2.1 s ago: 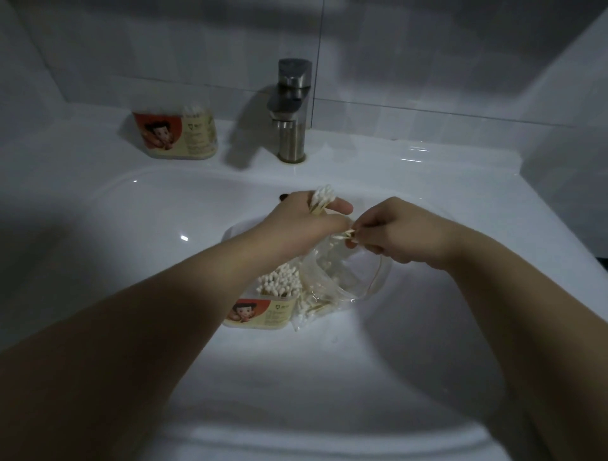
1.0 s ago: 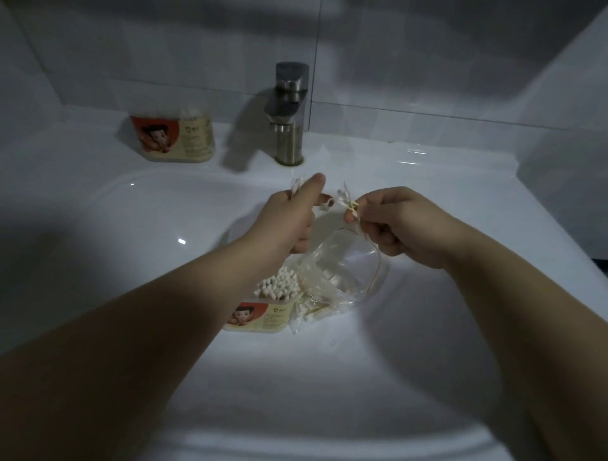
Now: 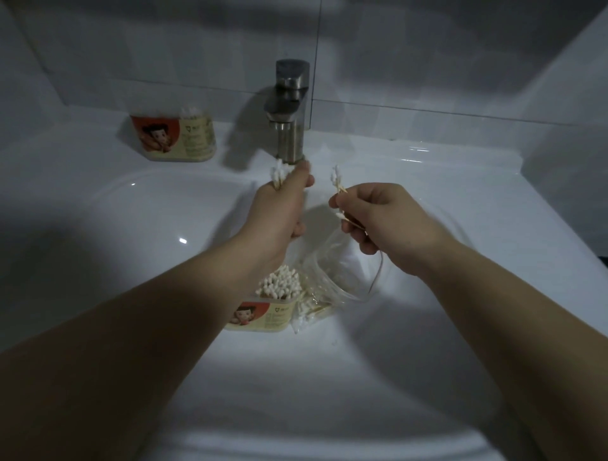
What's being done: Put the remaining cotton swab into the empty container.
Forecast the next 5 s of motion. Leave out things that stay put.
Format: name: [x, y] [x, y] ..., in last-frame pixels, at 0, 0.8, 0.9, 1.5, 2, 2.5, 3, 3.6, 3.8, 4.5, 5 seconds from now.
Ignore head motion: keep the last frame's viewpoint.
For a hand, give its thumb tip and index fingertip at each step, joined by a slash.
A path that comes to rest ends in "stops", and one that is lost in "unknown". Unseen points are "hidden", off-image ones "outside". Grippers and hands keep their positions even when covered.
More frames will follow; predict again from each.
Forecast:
large bundle of cotton swabs: [280, 176] [275, 187] [292, 186] [309, 194] [282, 185] [308, 196] [312, 219] [312, 211] [313, 213] [290, 201] [304, 208]
clear plastic zip bag: [336, 279] [336, 279] [336, 279] [336, 279] [336, 279] [336, 279] [336, 279] [336, 279] [336, 279] [320, 293] [317, 299]
small bunch of cotton swabs: [340, 190] [331, 196] [331, 197] [325, 190] [341, 199] hidden hidden hidden hidden hidden hidden
left hand: [306, 164]/[314, 182] [291, 182]/[309, 193] [316, 167]/[328, 198] [334, 184]/[332, 211] [298, 178]/[311, 192] [328, 196]/[338, 207] [329, 217]/[345, 214] [329, 231]/[340, 236] [333, 227]/[340, 229] [318, 195]/[314, 211] [334, 203]/[324, 224]
right hand: [339, 198]/[335, 215] [337, 192]/[327, 217] [334, 193]/[329, 220] [336, 198]/[330, 220] [346, 204]/[331, 216] [336, 198]/[330, 188] [304, 268]/[310, 220] [304, 269]/[306, 170] [302, 266]/[300, 191] [329, 291]/[329, 293] [322, 292]/[330, 298]

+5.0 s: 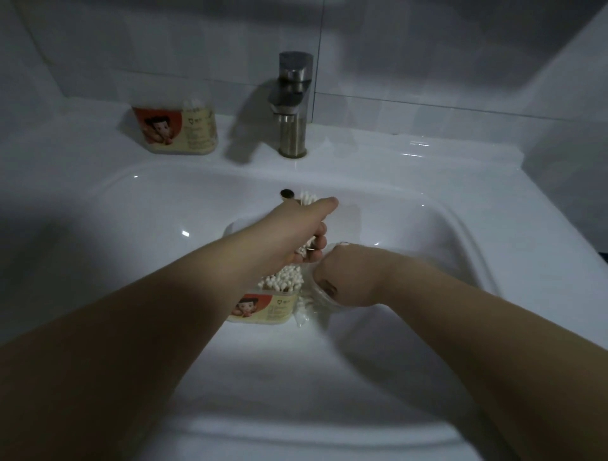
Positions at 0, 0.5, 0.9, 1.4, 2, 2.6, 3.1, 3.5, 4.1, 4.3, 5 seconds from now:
large bundle of cotton swabs: [307, 202] [320, 219] [322, 237] [315, 228] [309, 219] [314, 198] [294, 184] [282, 185] [300, 182] [299, 180] [269, 169]
clear plastic zip bag: [320, 291] [328, 276] [331, 277] [336, 271] [336, 263] stops
small bunch of cotton swabs: hidden hidden hidden [344, 225] [350, 215] [364, 180] [334, 197] [337, 195] [343, 191] stops
left hand: [337, 196]/[327, 217] [328, 242]/[315, 244] [314, 259]/[304, 257] [312, 248]/[299, 248] [312, 233]/[299, 241] [355, 210]/[349, 213] [321, 172]/[334, 185] [298, 171]/[320, 182] [335, 174]/[334, 204] [329, 171]/[337, 193] [291, 152]/[295, 178]
right hand: [324, 285]/[332, 291] [344, 255]/[349, 269] [349, 250]/[358, 265] [338, 232]/[345, 244] [348, 224]/[354, 238] [368, 188]/[365, 199] [338, 208]/[337, 219] [340, 209]/[336, 218] [338, 203]/[330, 208] [339, 210]/[332, 214] [340, 202]/[333, 214]

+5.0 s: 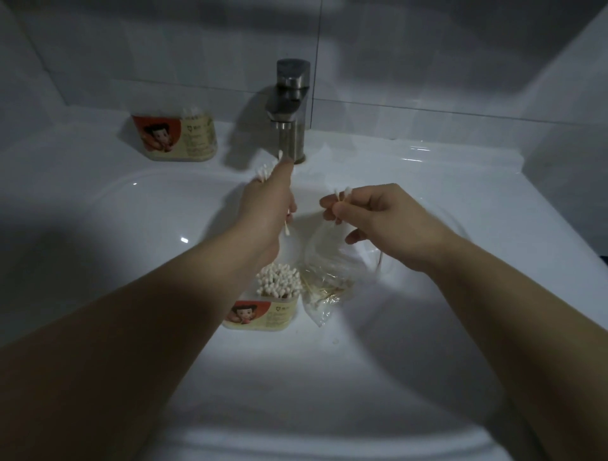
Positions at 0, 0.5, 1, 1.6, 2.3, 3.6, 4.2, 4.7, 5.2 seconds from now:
large bundle of cotton swabs: [267, 176] [298, 183] [309, 204] [309, 205] [320, 242] [302, 208] [320, 230] [320, 239] [313, 226]
clear plastic zip bag: [337, 270] [337, 270] [337, 270] [337, 270] [337, 270] [320, 296] [330, 288] [339, 283] [338, 276]
small bunch of cotton swabs: hidden hidden hidden hidden hidden hidden hidden [345, 256] [340, 244]
left hand: [289, 158]/[293, 184] [320, 173]/[325, 205] [336, 200]/[338, 213] [332, 211]/[343, 217] [331, 224]/[349, 222] [334, 221]/[323, 215] [323, 256]/[322, 259] [319, 266]/[310, 264] [319, 239]/[305, 249]
right hand: [338, 208]/[331, 220] [317, 222]/[326, 166] [308, 260]/[312, 174] [297, 260]/[306, 182] [307, 272]/[298, 186] [332, 299]/[330, 297] [345, 263]/[350, 275] [349, 245]/[348, 253] [344, 241]/[342, 248]

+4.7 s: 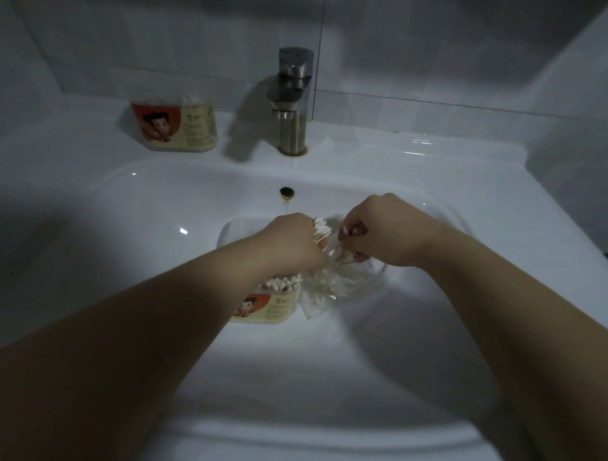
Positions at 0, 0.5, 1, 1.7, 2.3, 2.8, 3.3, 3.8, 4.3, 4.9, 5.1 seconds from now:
large bundle of cotton swabs: [321, 232] [314, 219] [307, 208] [308, 186] [271, 171] [298, 179] [319, 195] [307, 192] [290, 180] [288, 180] [305, 186]
clear plastic zip bag: [340, 276] [339, 269] [340, 262] stops
small bunch of cotton swabs: [346, 249] [341, 237] [347, 218] [352, 196] [343, 201] [362, 188] [353, 200] [354, 197] [350, 200] [337, 202] [338, 203]
left hand: [320, 258]/[310, 257] [320, 232]/[305, 241] [316, 220]/[304, 230] [344, 191]/[344, 191] [300, 154]/[311, 165] [322, 166]/[339, 186] [338, 196]/[347, 218] [334, 181]/[335, 210] [318, 171]/[319, 194] [309, 169]/[317, 191] [323, 176]/[336, 200]
right hand: [350, 238]/[349, 246] [345, 234]/[344, 240] [350, 212]/[356, 224] [353, 188]/[344, 199] [342, 201]/[336, 210] [354, 183]/[351, 186] [345, 197]/[339, 208] [348, 190]/[341, 203] [344, 189]/[339, 205] [332, 199]/[331, 214] [335, 193]/[335, 208]

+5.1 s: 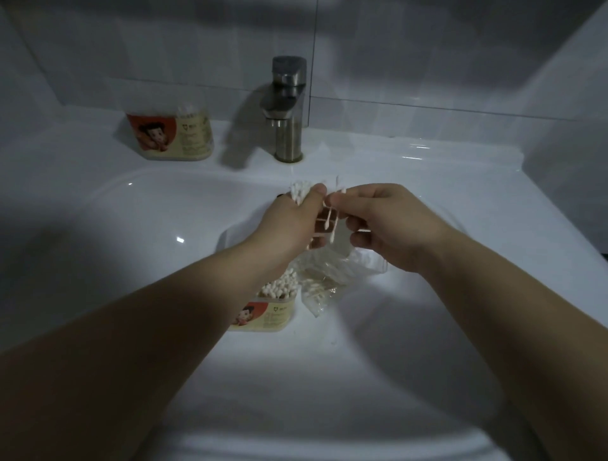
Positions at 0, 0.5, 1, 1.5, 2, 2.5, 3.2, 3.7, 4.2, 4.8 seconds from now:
large bundle of cotton swabs: [300, 193] [308, 197] [311, 205] [297, 196] [308, 202] [319, 222] [304, 215] [319, 213] [319, 204] [293, 188]
clear plastic zip bag: [336, 268] [336, 268] [336, 268] [336, 268] [320, 291] [329, 288] [334, 272] [336, 270] [339, 276] [339, 286]
small bunch of cotton swabs: hidden hidden hidden hidden hidden hidden [350, 224] [358, 207] [355, 193] [330, 194]
left hand: [318, 183]/[332, 206] [334, 191]/[334, 212] [334, 204]/[337, 219] [322, 190]/[321, 206] [330, 198]/[325, 216] [338, 226]/[317, 243] [318, 218]/[298, 230] [353, 221]/[324, 241] [345, 212]/[335, 218] [319, 175]/[319, 203]
right hand: [331, 200]/[331, 215] [337, 191]/[330, 170] [356, 221]/[314, 200] [340, 267]/[341, 273] [329, 302]/[337, 298] [339, 264]/[349, 272] [360, 226]/[352, 240] [370, 212]/[358, 225] [359, 207]/[353, 217] [332, 204]/[322, 214]

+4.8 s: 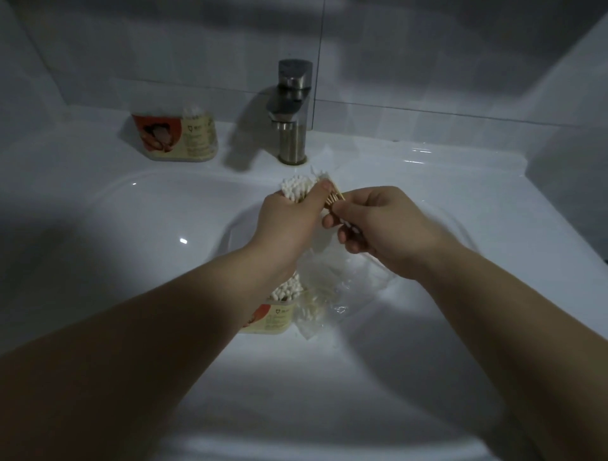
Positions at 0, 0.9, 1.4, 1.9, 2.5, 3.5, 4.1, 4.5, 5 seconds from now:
large bundle of cotton swabs: [297, 190] [289, 184] [287, 188] [286, 189] [313, 191] [310, 199] [273, 187] [282, 191] [287, 193]
clear plastic zip bag: [342, 285] [342, 285] [342, 285] [342, 285] [342, 285] [342, 285] [342, 285] [332, 301] [329, 301]
left hand: [323, 178]/[323, 206] [326, 171]/[323, 197] [307, 177]/[320, 201] [310, 174]/[322, 187] [338, 185]/[340, 206] [335, 208]/[341, 212] [303, 184]/[301, 198] [312, 191]/[309, 203] [316, 196]/[311, 210]
right hand: [336, 207]/[326, 217] [340, 199]/[329, 208] [330, 201]/[324, 220] [333, 202]/[324, 217] [334, 200]/[327, 233] [304, 247]/[311, 173] [313, 286]/[310, 271] [311, 291]/[317, 302] [314, 289]/[335, 292]

